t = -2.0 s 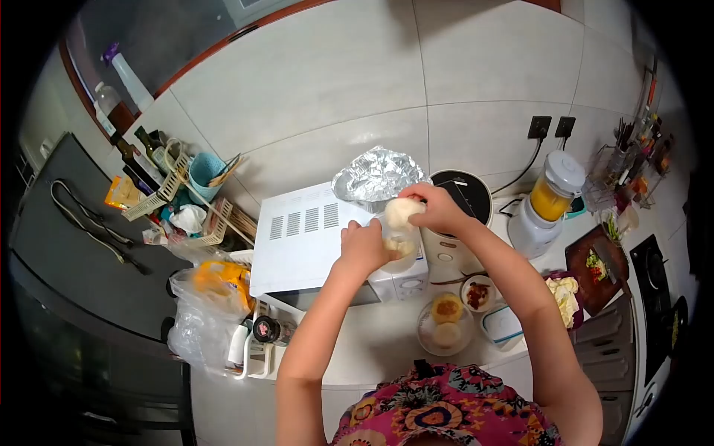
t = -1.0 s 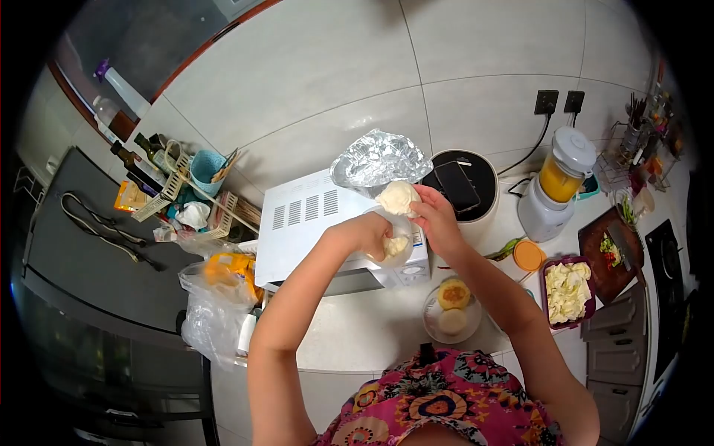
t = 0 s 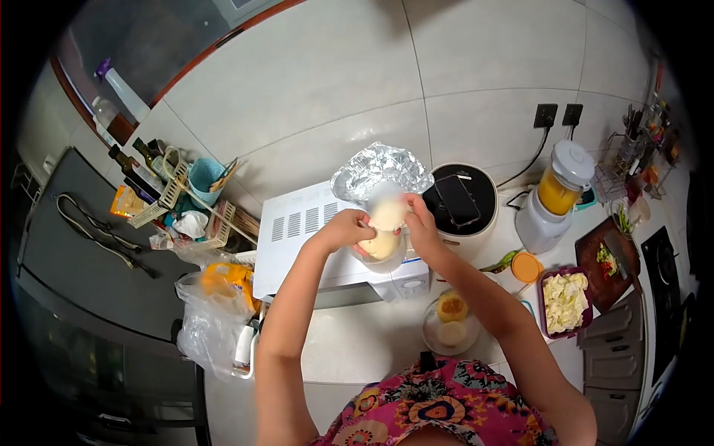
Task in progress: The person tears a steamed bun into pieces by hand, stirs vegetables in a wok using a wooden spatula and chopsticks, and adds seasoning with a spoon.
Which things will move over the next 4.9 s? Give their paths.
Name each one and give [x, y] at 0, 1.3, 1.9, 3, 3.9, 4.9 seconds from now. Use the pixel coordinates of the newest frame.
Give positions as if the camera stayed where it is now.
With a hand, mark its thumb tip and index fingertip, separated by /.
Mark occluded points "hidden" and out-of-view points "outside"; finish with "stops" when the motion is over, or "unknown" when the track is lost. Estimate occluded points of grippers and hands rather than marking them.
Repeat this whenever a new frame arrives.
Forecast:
large white steamed bun: [388, 214] [375, 310] [387, 319] [519, 340] [563, 360] [556, 360]
small torn piece of steamed bun: hidden [338, 308] [337, 313] [428, 320] [470, 298] [433, 315]
left hand: [373, 234]/[373, 228] [338, 326]/[332, 304] [320, 327]/[328, 311] [421, 325]/[424, 319] [473, 304]/[475, 296] [434, 319]/[431, 312]
right hand: [406, 213]/[399, 199] [383, 321]/[386, 286] [395, 328]/[401, 302] [525, 345]/[530, 329] [570, 367]/[573, 354] [563, 366]/[566, 355]

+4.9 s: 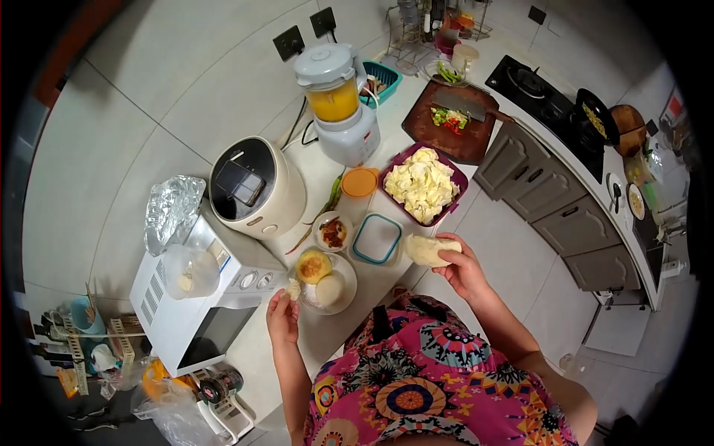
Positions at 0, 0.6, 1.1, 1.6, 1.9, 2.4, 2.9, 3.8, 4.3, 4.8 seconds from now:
large white steamed bun: [430, 250] [428, 257] [428, 258] [430, 259] [421, 254] [402, 254] [315, 273] [252, 297] [213, 295] [228, 331]
small torn piece of steamed bun: [293, 289] [298, 297] [307, 289] [308, 290] [277, 285] [194, 271] [194, 271] hidden hidden hidden
white microwave door with dark window: [215, 336] [215, 336] [215, 336] [215, 336] [215, 336] [215, 336] [222, 330] [241, 346] [255, 367] [257, 364]
left hand: [285, 295]/[282, 290] [291, 306]/[288, 300] [308, 297]/[302, 296] [311, 294]/[303, 296] [273, 299]/[264, 294] [166, 318]/[165, 320] [241, 288]/[241, 299] [286, 364]/[280, 362] [280, 421]/[287, 417] [287, 416]/[284, 414]
right hand: [442, 251]/[439, 237] [438, 261]/[434, 244] [432, 261]/[426, 247] [434, 263]/[428, 248] [426, 260]/[420, 245] [405, 261]/[399, 245] [311, 283]/[298, 265] [248, 314]/[233, 299] [210, 311]/[211, 302] [225, 349]/[208, 337]

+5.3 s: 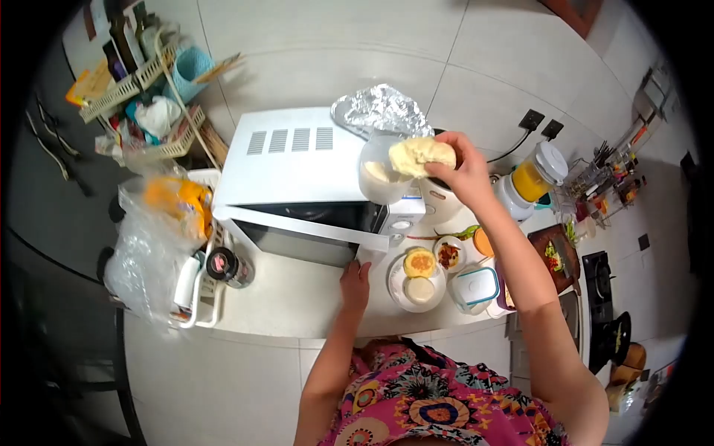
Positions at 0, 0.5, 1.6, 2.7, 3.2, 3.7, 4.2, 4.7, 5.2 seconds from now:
large white steamed bun: [421, 156] [437, 174] [407, 191] [393, 168] [393, 168] hidden hidden hidden hidden
small torn piece of steamed bun: hidden hidden [387, 199] hidden hidden [607, 352] [630, 328] [616, 334] [616, 336]
white microwave door with dark window: [301, 237] [292, 228] [285, 222] [285, 222] [285, 222] hidden hidden hidden hidden
dark wooden spoon: hidden hidden hidden [589, 401] [589, 401] [589, 401] [589, 401] [606, 394] [624, 345]
left hand: [369, 262]/[361, 268] [369, 232]/[361, 237] [377, 207]/[369, 197] [569, 430]/[572, 438] unknown
right hand: [432, 166]/[440, 143] [456, 188]/[465, 162] [431, 199]/[434, 185] [478, 370]/[482, 364] [515, 430]/[518, 427] [561, 415]/[564, 412] [585, 411]/[582, 413] [603, 399]/[601, 398] [623, 355]/[625, 352]

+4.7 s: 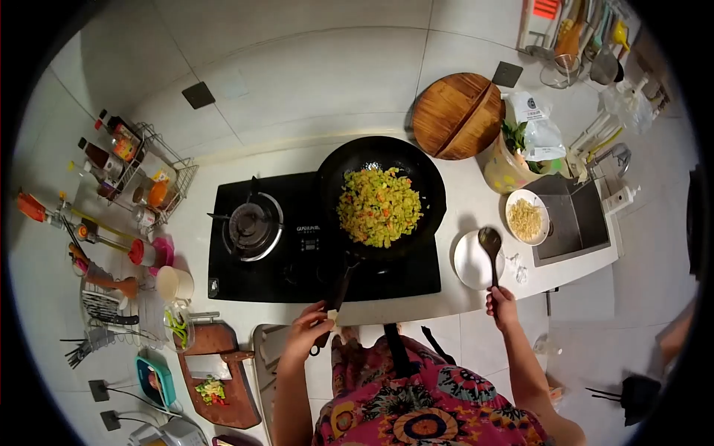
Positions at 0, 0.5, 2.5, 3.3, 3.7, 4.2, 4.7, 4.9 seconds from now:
small torn piece of steamed bun: [332, 317] [336, 314] [330, 308] [330, 310] [327, 309] [279, 283] [315, 282] [319, 272]
dark wooden spoon: [492, 258] [393, 208] [407, 187] [397, 242] [413, 212] [390, 227] [416, 224] [416, 224]
left hand: [330, 322]/[328, 315] [331, 320]/[331, 318] [326, 317]/[326, 312] [327, 316]/[326, 312] [320, 313]/[321, 307] [276, 288]/[275, 279] [308, 288]/[309, 274] [314, 278]/[315, 267]
right hand: [494, 288]/[489, 290] [416, 231]/[412, 216] [420, 199]/[419, 198] [426, 248]/[415, 240] [440, 234]/[430, 219] [412, 249]/[412, 234] [337, 277]/[338, 268] [323, 275]/[319, 271]

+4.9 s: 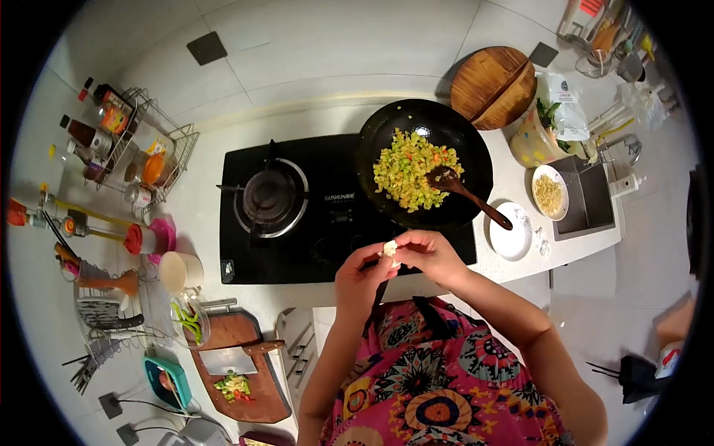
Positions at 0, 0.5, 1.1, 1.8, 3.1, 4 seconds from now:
small torn piece of steamed bun: [390, 251] [384, 215] [379, 188] [380, 181] hidden hidden
dark wooden spoon: [467, 194] [467, 194] [467, 194] [467, 194] [469, 193] [453, 164]
left hand: [387, 259]/[385, 245] [306, 309]/[305, 302] [305, 324]/[307, 318] [309, 325]/[310, 320] [356, 291]/[350, 282] [394, 288]/[380, 266]
right hand: [396, 254]/[390, 249] [388, 178]/[393, 175] [378, 188]/[383, 188] [385, 180]/[385, 179] [500, 215]/[504, 190] [473, 182]/[473, 179]

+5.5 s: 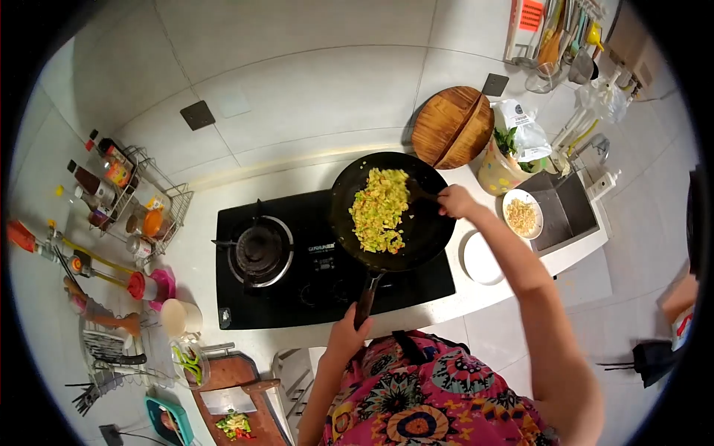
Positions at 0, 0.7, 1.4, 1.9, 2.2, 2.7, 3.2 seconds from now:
dark wooden spoon: [424, 195] [410, 243] [424, 253] [427, 205] [409, 186] [420, 262] [419, 239]
right hand: [440, 204]/[444, 207] [445, 256]/[424, 241] [455, 260]/[445, 248] [443, 210]/[445, 214] [417, 210]/[416, 201] [454, 263]/[443, 252] [451, 265]/[443, 244]

